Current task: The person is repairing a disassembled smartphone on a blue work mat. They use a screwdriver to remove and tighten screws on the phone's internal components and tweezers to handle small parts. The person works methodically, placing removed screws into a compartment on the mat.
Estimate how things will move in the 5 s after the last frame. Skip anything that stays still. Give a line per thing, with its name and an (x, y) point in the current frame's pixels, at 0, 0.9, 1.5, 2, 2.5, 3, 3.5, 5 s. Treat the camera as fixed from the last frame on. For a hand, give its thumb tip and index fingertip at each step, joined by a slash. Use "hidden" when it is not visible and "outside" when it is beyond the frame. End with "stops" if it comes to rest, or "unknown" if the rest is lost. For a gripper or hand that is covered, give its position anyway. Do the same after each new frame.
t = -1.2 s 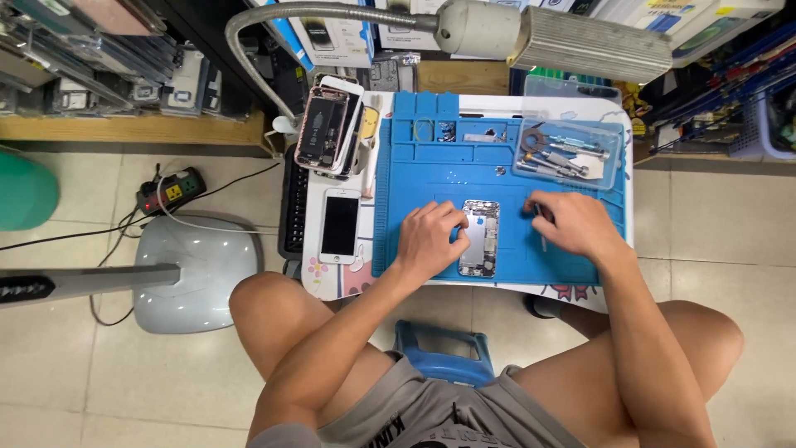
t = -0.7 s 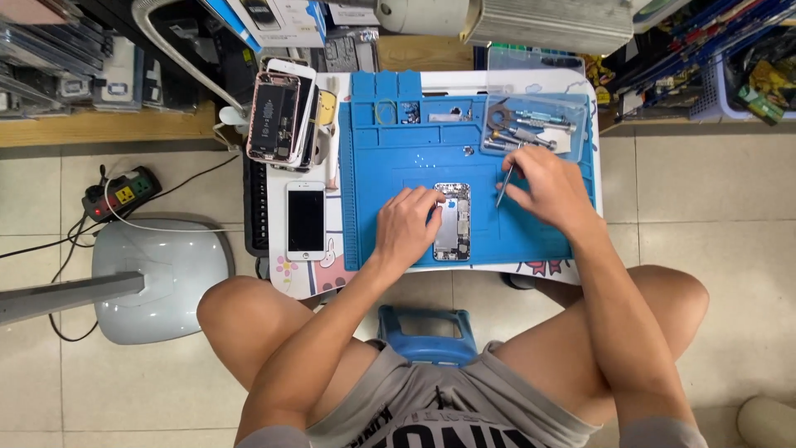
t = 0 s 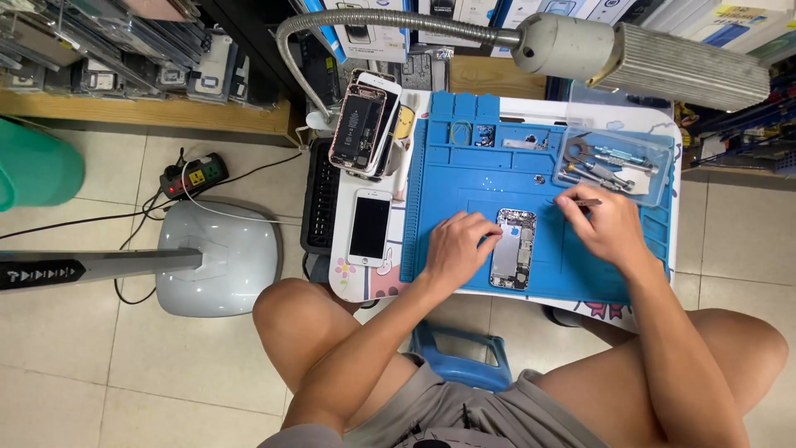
metal tweezers: (581, 203) (541, 187) (527, 184) (539, 203) (544, 222) (582, 242) (573, 246) (580, 256)
small metal phone part: hidden (503, 189) (503, 189) (508, 203) (516, 216) (511, 213) (514, 217) (531, 228)
left hand: (495, 236)/(498, 235) (495, 225)/(490, 225) (485, 209)/(487, 211) (502, 201)/(500, 196) (506, 208)/(505, 208) (508, 213)/(508, 207) (513, 219)/(504, 212) (525, 232)/(525, 224)
right hand: (560, 197)/(561, 202) (519, 188)/(522, 184) (508, 184)/(508, 183) (517, 197)/(515, 199) (527, 212)/(521, 213) (577, 228)/(570, 228) (580, 234)/(567, 225) (548, 242)/(544, 242)

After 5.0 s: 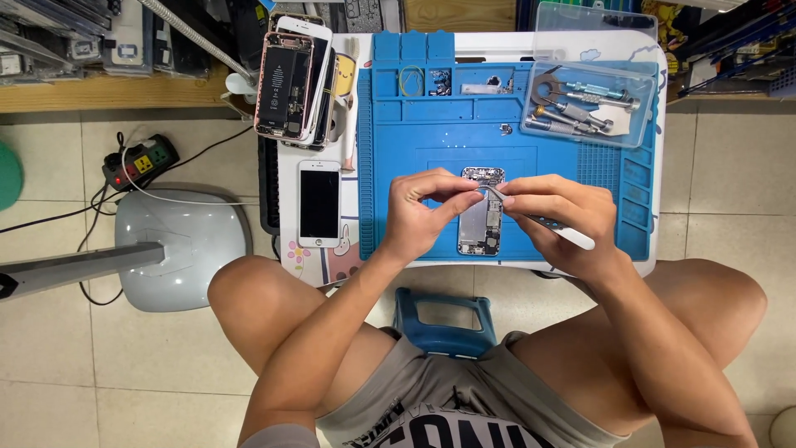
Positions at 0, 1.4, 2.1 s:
metal tweezers: (542, 219) (549, 187) (561, 173)
small metal phone part: (483, 190) (492, 203) (500, 185)
left hand: (481, 194)/(479, 185) (488, 204)/(493, 197) (483, 196)/(479, 168)
right hand: (506, 204)/(499, 206) (518, 192)/(513, 195) (525, 174)/(521, 178)

